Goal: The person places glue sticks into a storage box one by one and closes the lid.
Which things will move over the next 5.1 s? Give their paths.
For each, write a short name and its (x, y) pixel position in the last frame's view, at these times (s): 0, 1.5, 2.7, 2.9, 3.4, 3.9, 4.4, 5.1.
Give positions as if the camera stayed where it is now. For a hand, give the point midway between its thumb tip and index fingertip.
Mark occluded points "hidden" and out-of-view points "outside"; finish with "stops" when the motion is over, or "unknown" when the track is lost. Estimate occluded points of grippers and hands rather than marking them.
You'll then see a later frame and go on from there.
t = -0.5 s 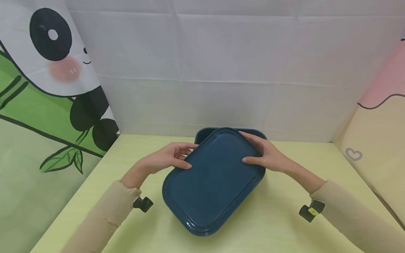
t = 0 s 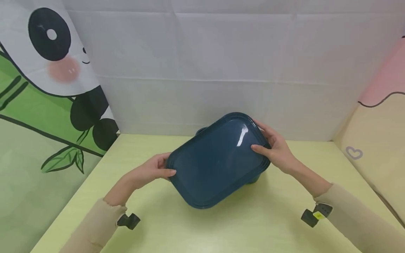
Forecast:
dark blue storage box lid: (218, 160) (213, 176) (211, 199) (210, 197) (215, 169) (230, 143) (230, 146) (231, 147)
left hand: (176, 165) (168, 170) (169, 183) (168, 181) (172, 155) (188, 137) (193, 139) (195, 140)
right hand: (245, 134) (250, 177) (245, 188) (249, 193) (253, 174) (256, 136) (253, 139) (253, 141)

